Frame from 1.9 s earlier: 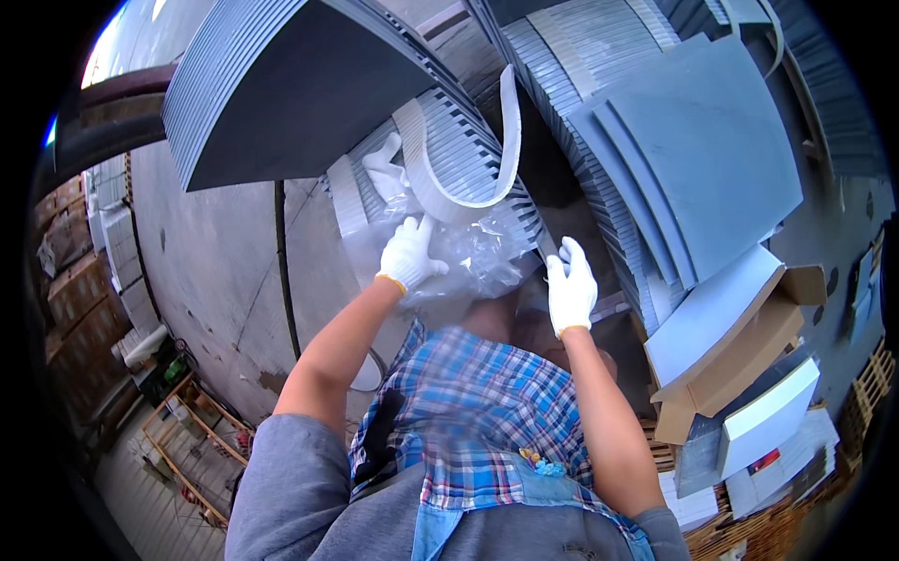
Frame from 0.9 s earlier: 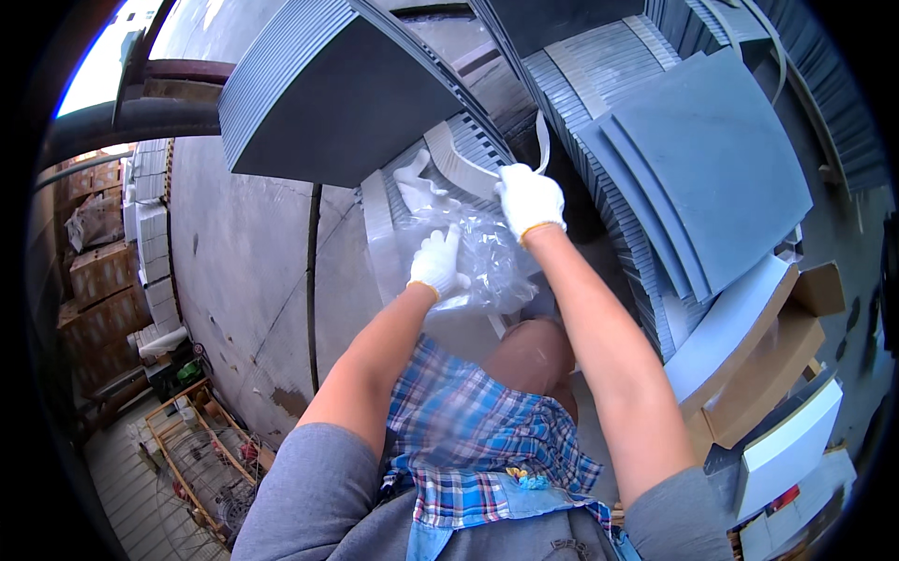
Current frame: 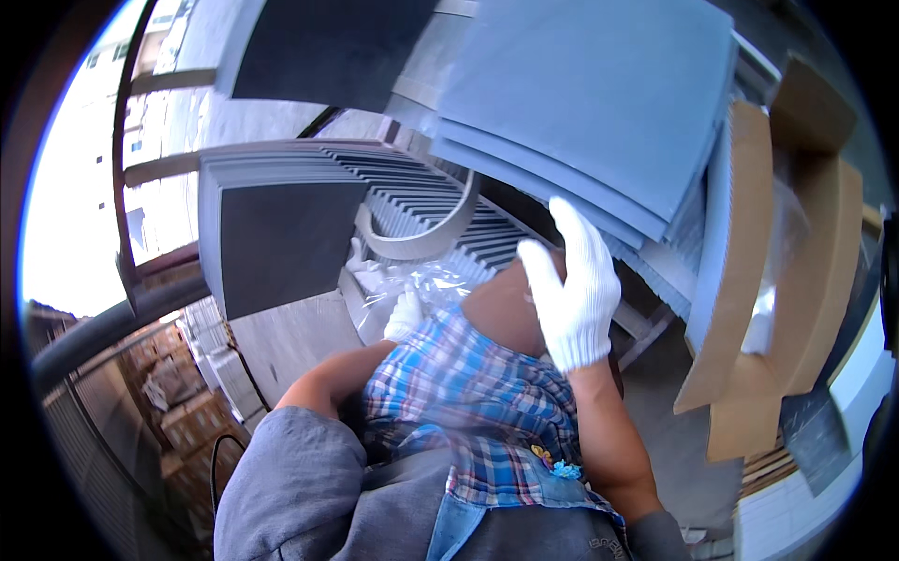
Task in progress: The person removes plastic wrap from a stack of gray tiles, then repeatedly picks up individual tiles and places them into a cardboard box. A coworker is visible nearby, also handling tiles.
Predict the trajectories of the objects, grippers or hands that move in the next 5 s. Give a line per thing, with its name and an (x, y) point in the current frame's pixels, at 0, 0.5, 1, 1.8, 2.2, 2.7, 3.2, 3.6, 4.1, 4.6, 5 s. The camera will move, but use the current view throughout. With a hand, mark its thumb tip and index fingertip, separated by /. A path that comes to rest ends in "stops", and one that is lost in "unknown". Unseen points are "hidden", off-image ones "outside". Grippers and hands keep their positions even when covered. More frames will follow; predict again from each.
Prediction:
white glove used as a wiping rag: (361, 266) (361, 266) (361, 266) (361, 266) (361, 266) (374, 294) (333, 232) (349, 215) (291, 204) (287, 207) (283, 209)
gray square tile: (284, 244) (284, 244) (284, 244) (284, 244) (284, 244) (284, 244) (284, 244) (284, 244) (284, 244) (284, 244) (282, 277)
left hand: (442, 357)/(414, 313) (428, 338)/(414, 298) (438, 338)/(434, 310) (410, 274)/(414, 269) (367, 233)/(372, 228) (377, 283)/(374, 274) (340, 250)/(353, 228) (262, 190)/(231, 175) (263, 194)/(230, 177) (254, 219)/(231, 199) (241, 217)/(209, 202)
right hand: (522, 246)/(558, 202) (477, 424)/(461, 408) (496, 393)/(481, 385) (569, 387)/(582, 380) (438, 280)/(446, 255) (418, 249)/(421, 230) (362, 249)/(362, 180) (369, 232)/(376, 182) (308, 205)/(304, 178) (306, 207)/(294, 172) (281, 207)/(274, 181)

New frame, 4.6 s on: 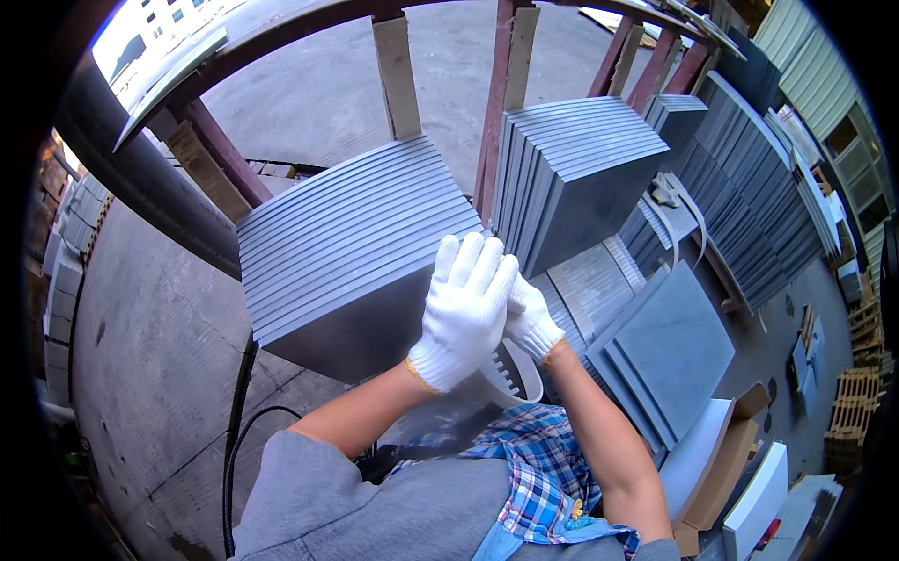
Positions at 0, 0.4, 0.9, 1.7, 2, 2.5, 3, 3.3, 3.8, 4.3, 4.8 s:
white glove used as a wiping rag: (502, 300) (505, 301) (509, 302) (505, 345) (609, 369) (695, 390) (687, 384) (681, 386) (682, 386) (691, 407) (616, 360)
gray square tile: (368, 334) (367, 332) (359, 341) (410, 331) (484, 335) (667, 324) (648, 338) (639, 345) (640, 353) (652, 369) (650, 368)
left hand: (502, 295)/(508, 258) (505, 285)/(503, 239) (496, 286)/(498, 239) (467, 315)/(452, 310) (566, 307)/(563, 302) (744, 303)/(736, 289) (725, 333)/(722, 321) (707, 310)/(710, 291) (637, 309)/(607, 290) (648, 320)/(623, 299) (633, 307)/(621, 296)
right hand: (481, 303)/(485, 261) (482, 290)/(481, 257) (489, 300)/(490, 273) (497, 345)/(491, 312) (586, 345)/(588, 327) (701, 368)/(702, 361) (693, 378)/(688, 378) (688, 383)/(676, 387) (691, 387)/(682, 392) (711, 399)/(703, 404) (587, 362)/(611, 341)

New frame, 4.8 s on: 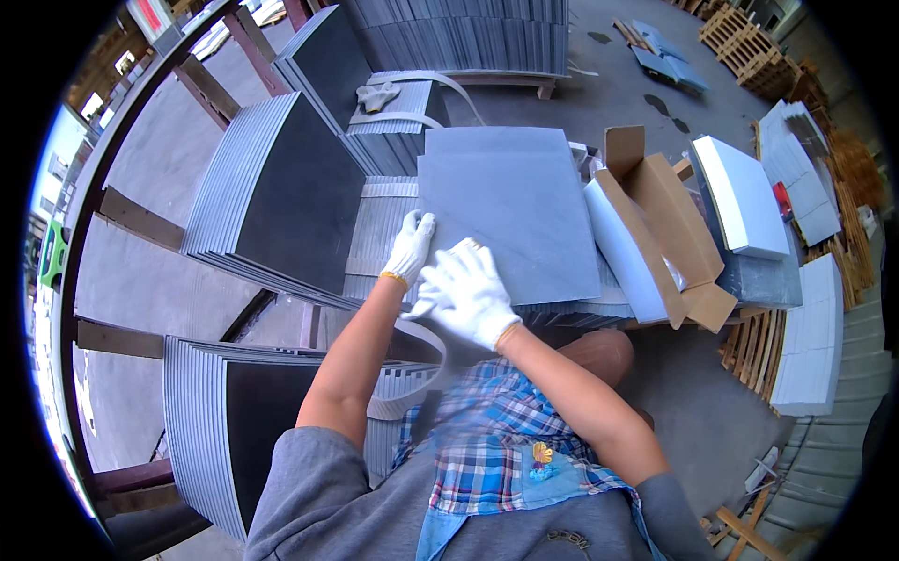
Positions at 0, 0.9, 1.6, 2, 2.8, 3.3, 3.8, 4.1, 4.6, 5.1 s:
white glove used as a wiping rag: (438, 288) (479, 292) (442, 287) (529, 257) (530, 252) (534, 234) (558, 249) (606, 217) (573, 222) (507, 240)
gray square tile with dark marks: (302, 196) (302, 196) (302, 196) (311, 191) (328, 198) (315, 172) (495, 183) (529, 204) (513, 212) (528, 205)
left hand: (429, 215)/(419, 213) (469, 257)/(454, 240) (284, 184)/(261, 186) (273, 183)/(258, 189) (330, 170)/(312, 171) (270, 105)/(268, 119) (451, 112)/(452, 120) (448, 155)/(451, 158) (442, 192)/(433, 205) (515, 212)/(504, 179)
right hand: (431, 307)/(429, 271) (471, 313)/(475, 288) (438, 307)/(436, 277) (517, 271)/(526, 241) (525, 263)/(539, 234) (518, 243)/(526, 231) (565, 220)/(550, 226) (601, 207)/(599, 202) (564, 223)/(572, 218) (521, 235)/(542, 205)

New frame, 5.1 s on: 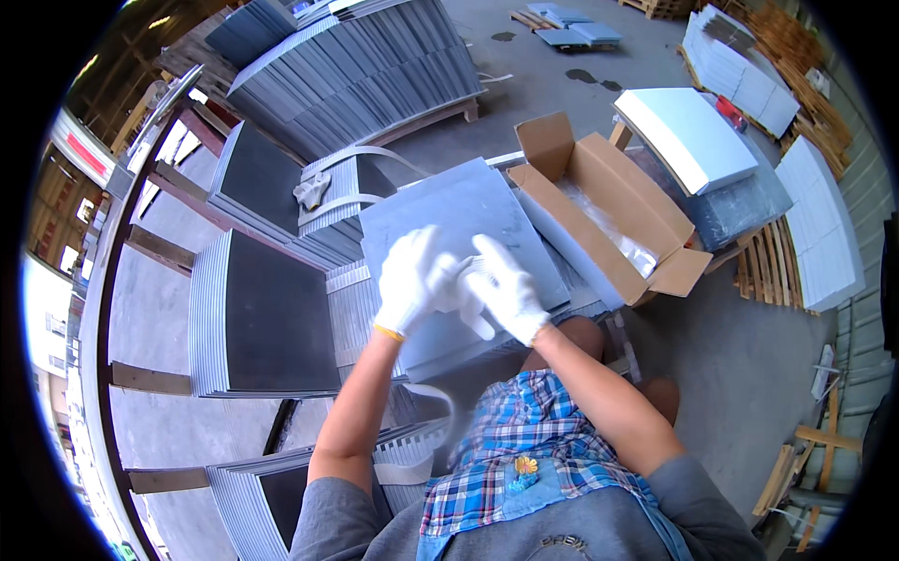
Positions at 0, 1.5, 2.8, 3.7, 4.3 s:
white glove used as a wiping rag: (461, 292) (477, 314) (514, 210) (501, 312) (552, 321)
left hand: (457, 264)/(438, 236) (486, 327)/(485, 287) (521, 205)/(516, 185) (495, 342)/(502, 307) (545, 344)/(554, 312)
right hand: (472, 282)/(483, 245) (584, 272)/(587, 266) (593, 260)/(589, 252) (572, 270)/(562, 267) (599, 266)/(582, 258)

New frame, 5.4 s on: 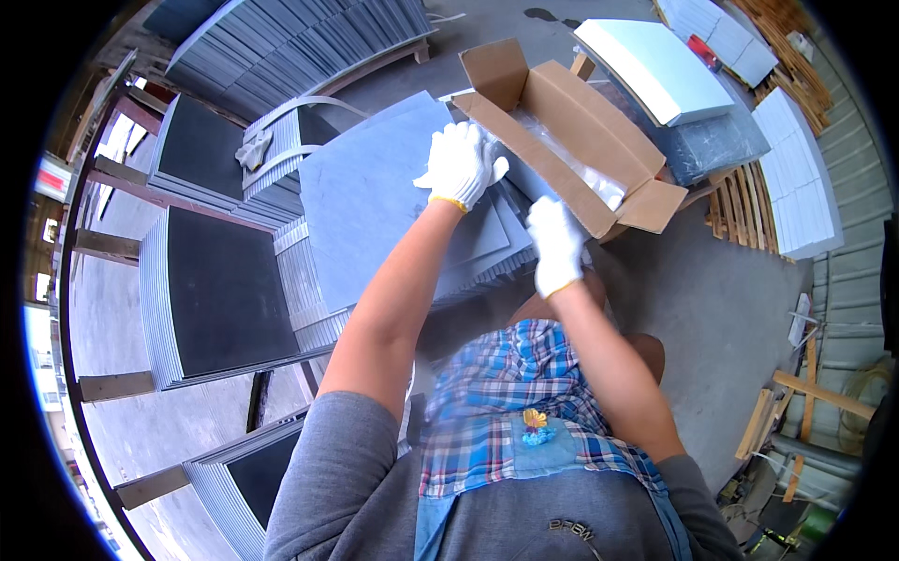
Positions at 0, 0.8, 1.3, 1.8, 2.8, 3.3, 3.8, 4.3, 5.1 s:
white glove used as a wiping rag: (480, 157) (523, 201) (487, 211) (484, 212) (486, 213) (493, 206) (494, 217) (490, 206) (449, 217)
gray square tile: (229, 292) (229, 292) (229, 292) (229, 292) (234, 284) (201, 302) (302, 188) (361, 199) (370, 211)
left hand: (492, 150)/(482, 138) (521, 184)/(506, 159) (251, 201)/(238, 203) (193, 270)/(180, 281) (221, 281)/(209, 288) (155, 289)/(160, 291) (225, 173)/(236, 174) (289, 222)/(297, 226) (473, 261)/(447, 213)
right hand: (553, 215)/(545, 206) (539, 185)/(546, 170) (470, 230)/(478, 195) (466, 233)/(475, 198) (467, 235)/(473, 200) (461, 230)/(466, 201) (509, 201)/(504, 192) (525, 185)/(510, 175) (456, 222)/(474, 192)

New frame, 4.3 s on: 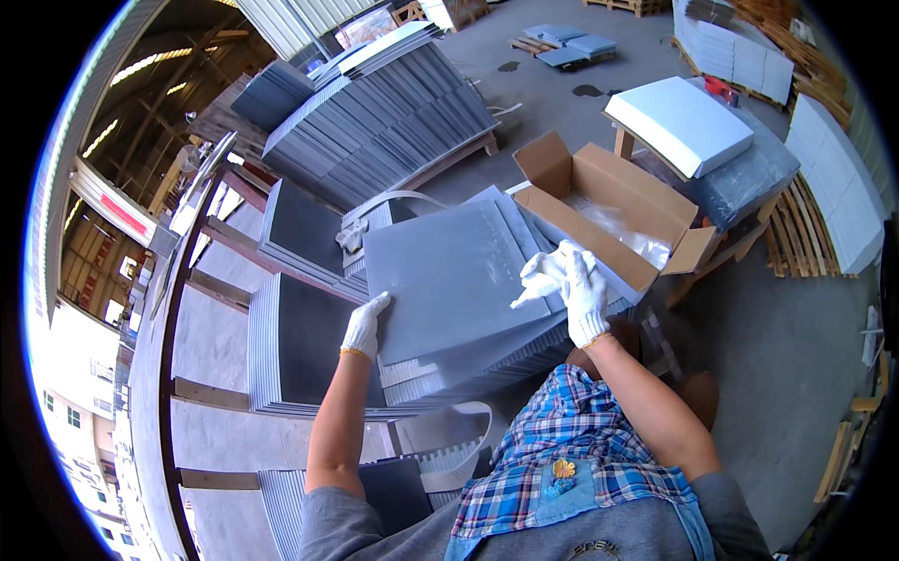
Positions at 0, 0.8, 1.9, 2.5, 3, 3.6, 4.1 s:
white glove used as a wiping rag: (545, 276) (514, 288) (502, 236) (440, 233) (427, 304) (544, 290) (510, 281)
left hand: (387, 293)/(394, 297) (535, 322)/(513, 285) (510, 242)/(506, 225) (452, 242)/(445, 229) (447, 309)/(438, 289) (520, 256)/(514, 245) (297, 319)/(266, 318)
right hand: (570, 256)/(560, 250) (520, 292)/(534, 267) (540, 279)/(546, 266) (542, 280)/(546, 271) (542, 280)/(547, 271) (545, 269)/(562, 239) (508, 303)/(513, 275)

